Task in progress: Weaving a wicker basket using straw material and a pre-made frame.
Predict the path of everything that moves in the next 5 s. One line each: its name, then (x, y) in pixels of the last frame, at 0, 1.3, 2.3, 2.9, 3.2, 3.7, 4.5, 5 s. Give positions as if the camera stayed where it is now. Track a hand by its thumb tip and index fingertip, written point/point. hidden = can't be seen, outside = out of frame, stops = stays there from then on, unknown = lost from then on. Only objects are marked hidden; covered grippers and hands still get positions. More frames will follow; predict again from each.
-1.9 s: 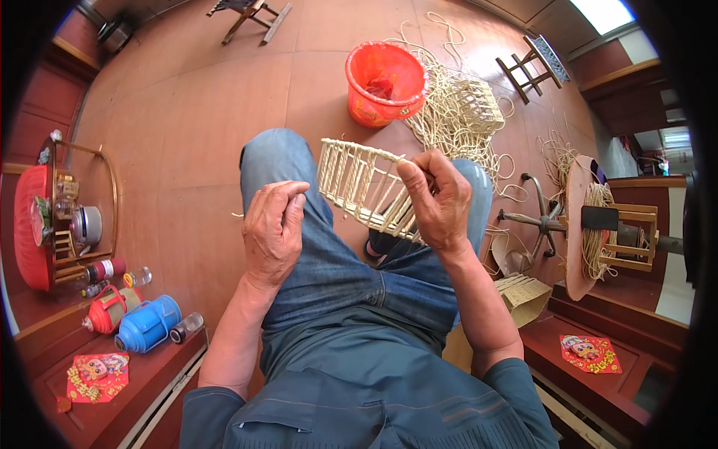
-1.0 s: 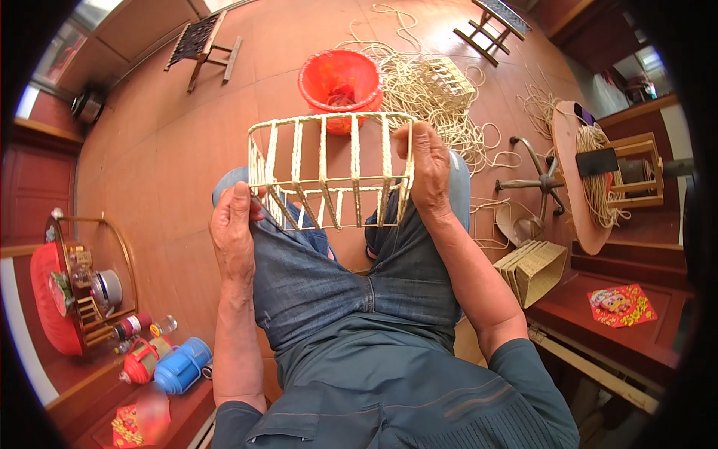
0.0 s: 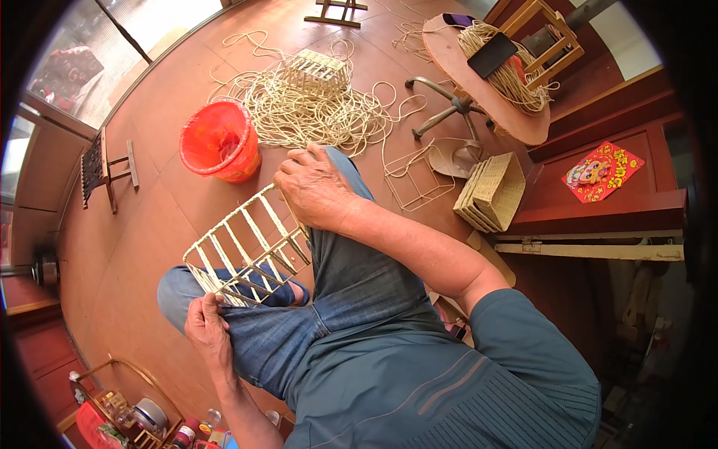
length of straw cord: hidden hidden hidden hidden hidden hidden (292, 156) (223, 262)
left hand: (206, 293)/(220, 304) (188, 289)/(204, 299) (169, 304)/(183, 315) (171, 315)/(184, 327) (171, 315)/(181, 324) (171, 314)/(182, 324) (264, 231)/(269, 223) (123, 291)/(138, 286)
right hand: (286, 190)/(284, 183) (275, 186)/(274, 187) (350, 176)/(350, 177) (346, 145)/(348, 138) (345, 129)/(349, 119) (352, 102)/(346, 104) (316, 213)/(302, 208) (325, 189)/(328, 180)

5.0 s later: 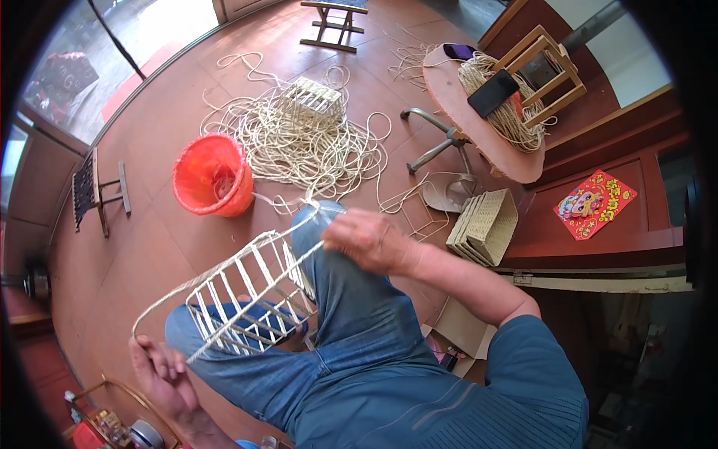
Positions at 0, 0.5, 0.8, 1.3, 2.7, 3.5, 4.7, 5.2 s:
length of straw cord: (230, 323) (223, 309) (224, 300) (178, 328) (104, 263) (124, 233) (224, 227) (230, 238)
left hand: (129, 345)/(144, 341) (107, 398)/(112, 392) (96, 412)/(94, 402) (77, 417)/(79, 412) (93, 292)/(109, 301) (38, 357)/(42, 351) unknown
right hand: (328, 249)/(330, 239) (355, 186)/(358, 181) (381, 157)/(385, 151) (429, 117)/(429, 124) (131, 253)/(118, 192) (332, 126)/(342, 132) (418, 113)/(419, 120) (427, 112)/(426, 120)

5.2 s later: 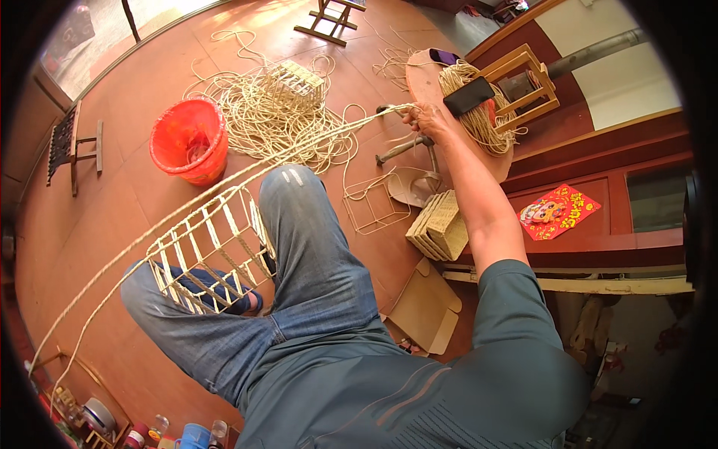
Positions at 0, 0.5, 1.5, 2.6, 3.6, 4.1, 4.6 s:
length of straw cord: (196, 202) (156, 242) (133, 243) (126, 222) (102, 299) (113, 306) (109, 184)
right hand: (403, 105)/(401, 113) (308, 73)/(314, 97) (160, 207)/(174, 233) (364, 33)/(368, 43) (188, 126)/(180, 101) (108, 296)/(97, 282) (134, 178)/(142, 185)

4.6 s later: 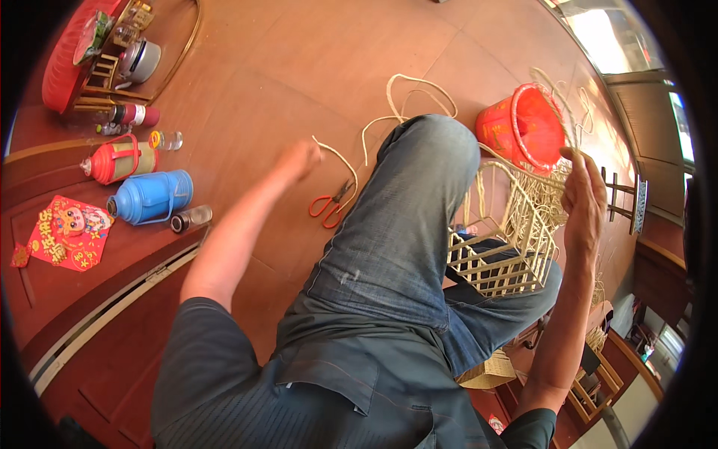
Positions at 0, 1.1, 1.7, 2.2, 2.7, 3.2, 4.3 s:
length of straw cord: (555, 101) (456, 90) (469, 73) (465, 87) (461, 86) (456, 89) (507, 180)
red-handled scissors: (333, 203) (294, 189) (387, 77) (413, 60) (398, 70) (330, 154) hidden
left hand: (323, 155)/(319, 161) (311, 198)/(306, 204) (380, 107)/(372, 82) (396, 87)/(391, 69) (387, 96)/(377, 86) (330, 166)/(320, 166) (437, 148)/(425, 139)
right hand: (577, 156)/(561, 152) (491, 122)/(484, 137) (507, 103)/(492, 135) (501, 113)/(487, 146) (496, 112)/(488, 144) (493, 102)/(483, 118) (587, 216)/(567, 212)

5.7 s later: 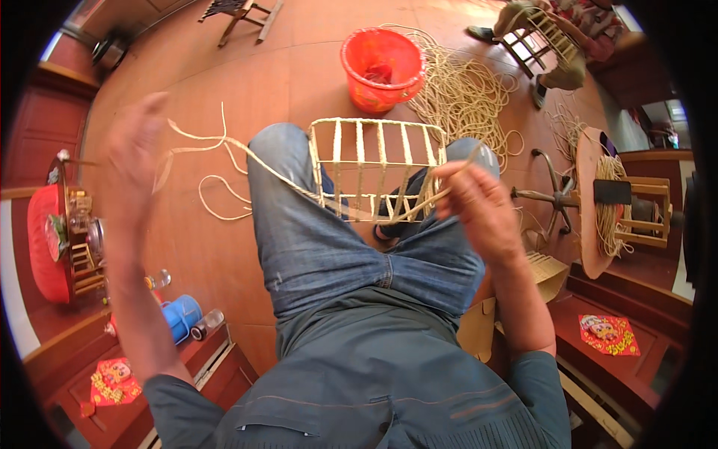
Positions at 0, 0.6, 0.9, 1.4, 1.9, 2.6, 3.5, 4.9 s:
rectangular straw-wrapped basket frame: (376, 171) (376, 171) (376, 171) (376, 171) (376, 171) (376, 171) (376, 171) (390, 171)
length of straw cord: (309, 193) (301, 238) (304, 219) (312, 205) (316, 201) (316, 192) (319, 175) (436, 120)
left hand: (150, 136)/(156, 114) (392, 238)/(394, 230) (408, 203)/(401, 204) (430, 182)/(418, 185) (433, 177)/(426, 174) (440, 166)/(437, 162) (435, 179)/(437, 173) (438, 80)/(432, 71)
right hand: (456, 178)/(436, 173) (410, 226)/(404, 222) (453, 182)/(444, 175) (448, 178)/(432, 169) (448, 180)/(435, 172) (447, 173)/(431, 172) (436, 164)/(433, 175) (444, 170)/(443, 163)

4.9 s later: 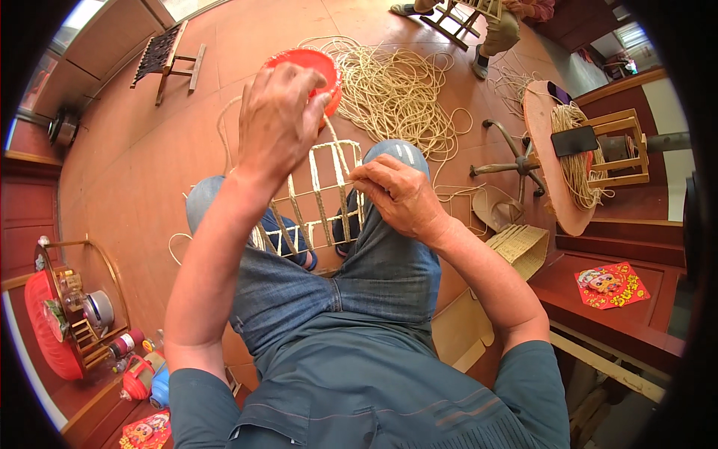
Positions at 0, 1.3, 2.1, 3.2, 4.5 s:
length of straw cord: (334, 137) (320, 136) (324, 137) (355, 213) (179, 212)
left hand: (323, 96)/(316, 89) (351, 230)/(330, 185) (356, 201)/(346, 200) (356, 259)/(360, 268) unknown

